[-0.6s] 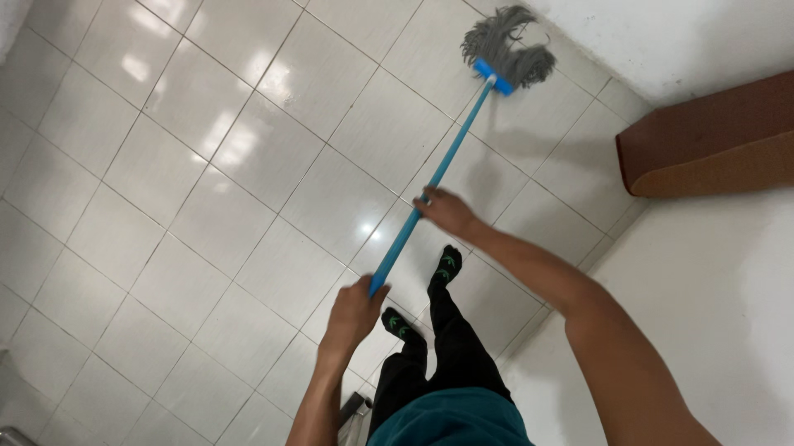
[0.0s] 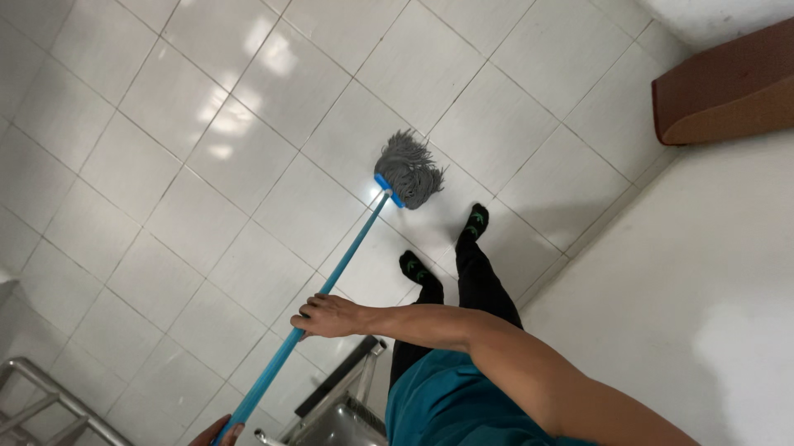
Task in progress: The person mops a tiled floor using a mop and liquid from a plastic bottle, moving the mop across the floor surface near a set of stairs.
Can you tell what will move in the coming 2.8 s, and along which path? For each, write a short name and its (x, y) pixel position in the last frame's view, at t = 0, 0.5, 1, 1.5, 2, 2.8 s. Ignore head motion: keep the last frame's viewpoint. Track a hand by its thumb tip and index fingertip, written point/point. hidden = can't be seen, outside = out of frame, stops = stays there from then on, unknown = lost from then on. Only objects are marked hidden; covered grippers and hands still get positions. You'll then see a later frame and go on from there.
blue-handled mop with gray strings: (333, 282) (487, 179) (586, 120) (403, 288) (399, 333) (545, 265)
left hand: (246, 404)/(236, 395) (416, 294)/(411, 297) (528, 233)/(518, 223) (311, 417)/(302, 414) outside/(303, 438) (458, 365)/(454, 344)
right hand: (303, 341)/(303, 322) (453, 235)/(442, 222) (558, 175)/(547, 160) (375, 327)/(366, 314) (379, 361)/(372, 347) (496, 295)/(496, 277)

